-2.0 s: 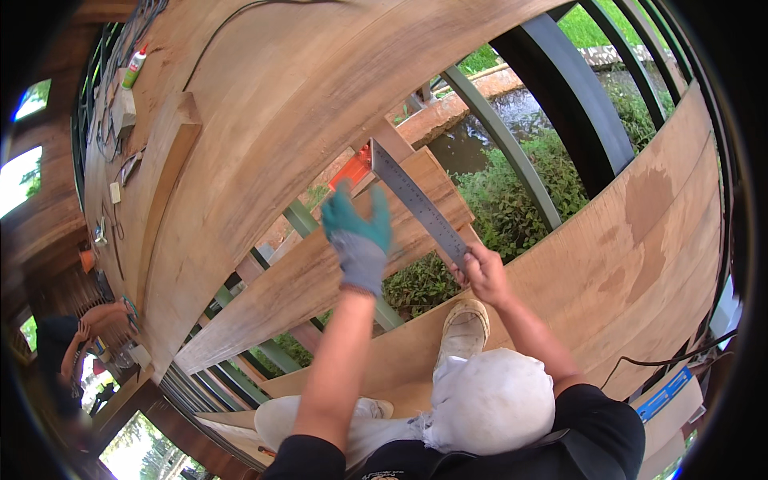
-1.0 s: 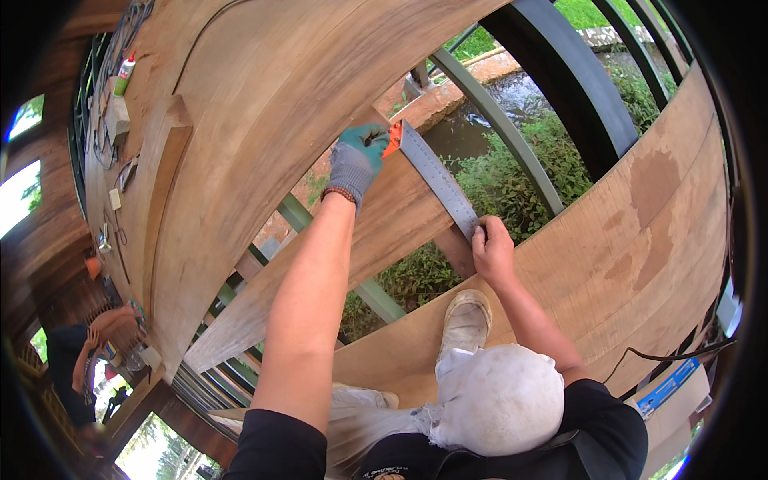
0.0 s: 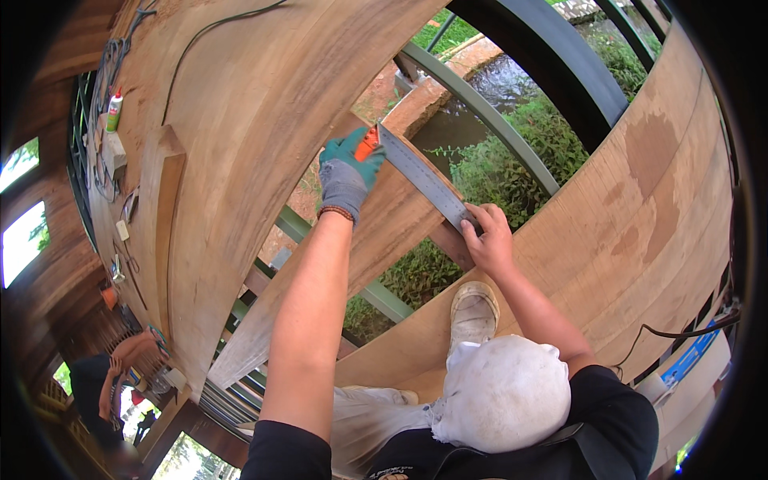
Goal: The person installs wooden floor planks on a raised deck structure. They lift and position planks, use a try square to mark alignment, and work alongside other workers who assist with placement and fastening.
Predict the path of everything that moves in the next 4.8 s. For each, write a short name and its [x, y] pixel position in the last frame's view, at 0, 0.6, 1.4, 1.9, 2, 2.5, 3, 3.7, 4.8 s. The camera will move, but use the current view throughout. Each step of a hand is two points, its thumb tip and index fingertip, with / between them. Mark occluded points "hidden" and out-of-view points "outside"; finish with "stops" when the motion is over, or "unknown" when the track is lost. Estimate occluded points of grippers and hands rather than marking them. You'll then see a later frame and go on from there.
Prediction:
steel try square with orange handle: [407, 163] [412, 163] [415, 163] [412, 165] [411, 166] [430, 163] [359, 189] [219, 440] [168, 360]
left hand: [382, 153]/[365, 134] [386, 152]/[366, 132] [387, 151]/[366, 132] [387, 151]/[364, 132] [386, 151]/[363, 133] [398, 138]/[390, 139] [317, 211]/[314, 207] outside/[218, 470] [230, 379]/[237, 373]
right hand: [471, 222]/[471, 207] [466, 207]/[468, 204] [467, 206]/[467, 203] [466, 206]/[467, 206] [466, 206]/[468, 207] [479, 197]/[483, 200] [440, 201]/[443, 195] [225, 455]/[223, 442] [150, 355]/[154, 355]

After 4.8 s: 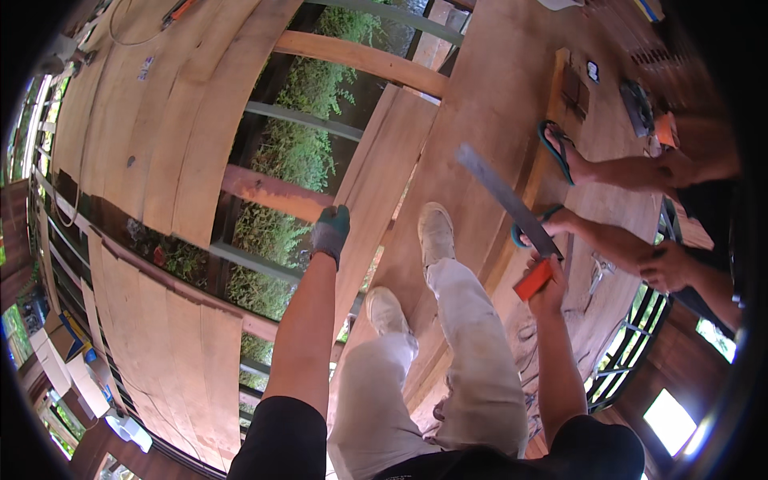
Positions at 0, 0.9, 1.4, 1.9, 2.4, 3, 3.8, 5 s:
steel try square with orange handle: [518, 214] [408, 129] [414, 129] [414, 127] [416, 129] [417, 131] [438, 130] [456, 197]
long dark-grained wooden plank: [354, 246] [312, 274] [310, 295] [316, 291] [316, 281] [320, 289] [306, 276] [338, 243]
left hand: [344, 205]/[339, 211] [324, 188]/[317, 208] [323, 203]/[320, 222] [328, 202]/[323, 222] [326, 210]/[323, 228] [332, 210]/[330, 226] [321, 201]/[321, 218] [351, 176]/[338, 189]
right hand: [556, 254]/[544, 253] [432, 150]/[427, 148] [441, 148]/[435, 144] [443, 144]/[437, 145] [446, 148]/[440, 149] [447, 149]/[441, 148] [468, 153]/[462, 153] [488, 213]/[482, 215]

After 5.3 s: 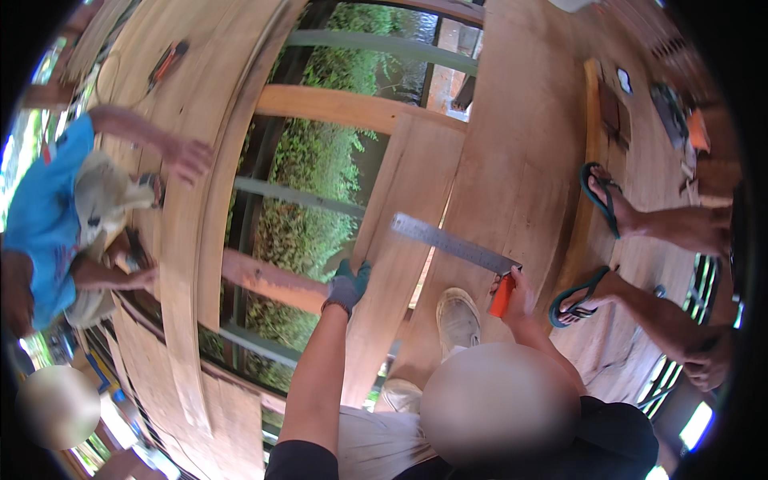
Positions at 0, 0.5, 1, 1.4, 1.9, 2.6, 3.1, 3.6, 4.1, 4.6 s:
steel try square with orange handle: [473, 252] [489, 301] hidden hidden hidden outside outside stops
long dark-grained wooden plank: [384, 294] [351, 364] [351, 364] [351, 364] [351, 364] [351, 364] [341, 373] [328, 395] stops
left hand: [366, 262]/[348, 259] [398, 458]/[404, 454] outside outside [248, 473]/[248, 465] outside [304, 455]/[301, 441] [304, 463]/[303, 447] [310, 464]/[306, 445] [311, 462]/[308, 448]
right hand: [515, 267]/[507, 271] [518, 290]/[524, 286] [324, 454]/[312, 434] [187, 466]/[182, 447] outside outside outside outside stops

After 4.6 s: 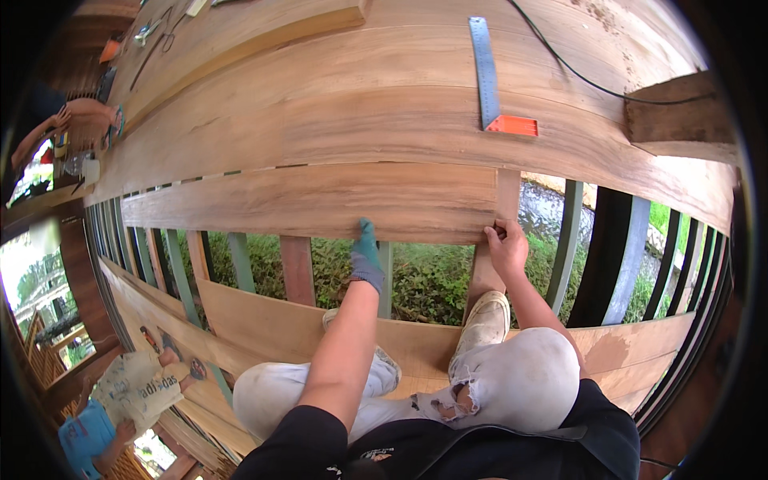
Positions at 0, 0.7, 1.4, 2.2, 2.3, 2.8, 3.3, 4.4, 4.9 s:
steel try square with orange handle: [487, 86] [487, 86] [487, 86] [531, 103] [530, 104] [517, 131] [512, 197] [502, 83] [504, 81]
long dark-grained wooden plank: [310, 202] [264, 204] [308, 203] [309, 203] [312, 204] [316, 204] [320, 201] [282, 201] [285, 209]
left hand: [364, 216]/[370, 223] [323, 213]/[331, 218] [345, 216]/[346, 221] [353, 228]/[357, 231] [351, 228]/[355, 232] [362, 234]/[361, 245] [368, 226]/[365, 229] [373, 228]/[384, 220] [396, 216]/[382, 214]
right hand: [488, 230]/[497, 225] [488, 224]/[496, 221] [493, 213]/[501, 207] [550, 158]/[549, 135] [550, 160]/[549, 136] [534, 193]/[535, 172] [498, 256]/[511, 235] [516, 135]/[520, 106] [396, 216]/[379, 182]

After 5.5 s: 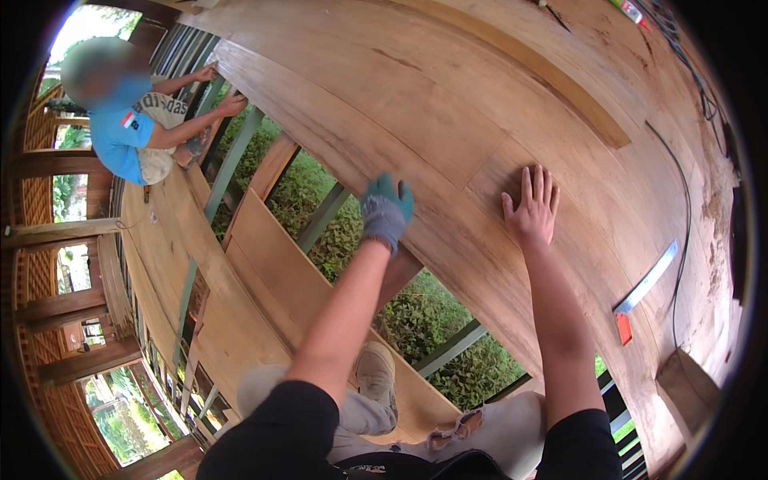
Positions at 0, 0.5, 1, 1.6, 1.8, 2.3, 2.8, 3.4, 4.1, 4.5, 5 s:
long dark-grained wooden plank: [378, 186] [366, 180] [337, 133] stops
left hand: [408, 180]/[393, 174] [441, 259]/[460, 234] [388, 128]/[368, 111] [388, 126]/[368, 109] [389, 126]/[369, 109] [383, 124]/[362, 109] [393, 127]/[369, 109] [383, 147]/[358, 134] [389, 147]/[364, 133] stops
right hand: [509, 195]/[529, 167] [506, 205]/[526, 175] [505, 206]/[525, 177] [544, 182]/[544, 185] [455, 196]/[478, 169] [369, 229]/[362, 197] [396, 218]/[400, 185] [415, 206]/[431, 172] [473, 190]/[493, 160] [442, 241]/[457, 207] [467, 221]/[482, 188]

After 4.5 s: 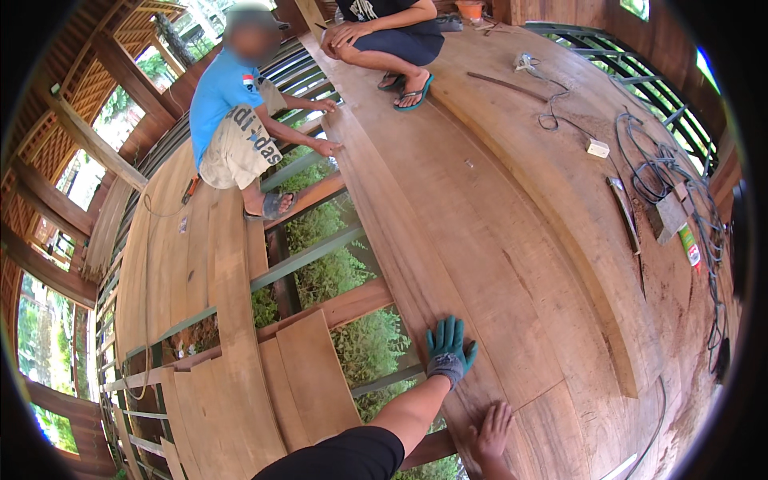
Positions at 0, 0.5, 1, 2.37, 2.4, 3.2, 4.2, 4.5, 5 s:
long dark-grained wooden plank: [410, 270] [410, 270] [410, 270] [410, 270] [410, 270] [438, 333] [456, 350] stops
left hand: [475, 343]/[460, 319] [476, 342]/[460, 319] [473, 343]/[458, 319] [415, 397]/[403, 392] [407, 395]/[401, 390] [442, 358]/[432, 370] outside outside [502, 395]/[493, 377]
right hand: [475, 428]/[499, 407] [501, 419]/[524, 398] [479, 430]/[496, 404] [570, 392]/[593, 382] [570, 393]/[594, 383] [564, 393]/[587, 382] outside outside outside

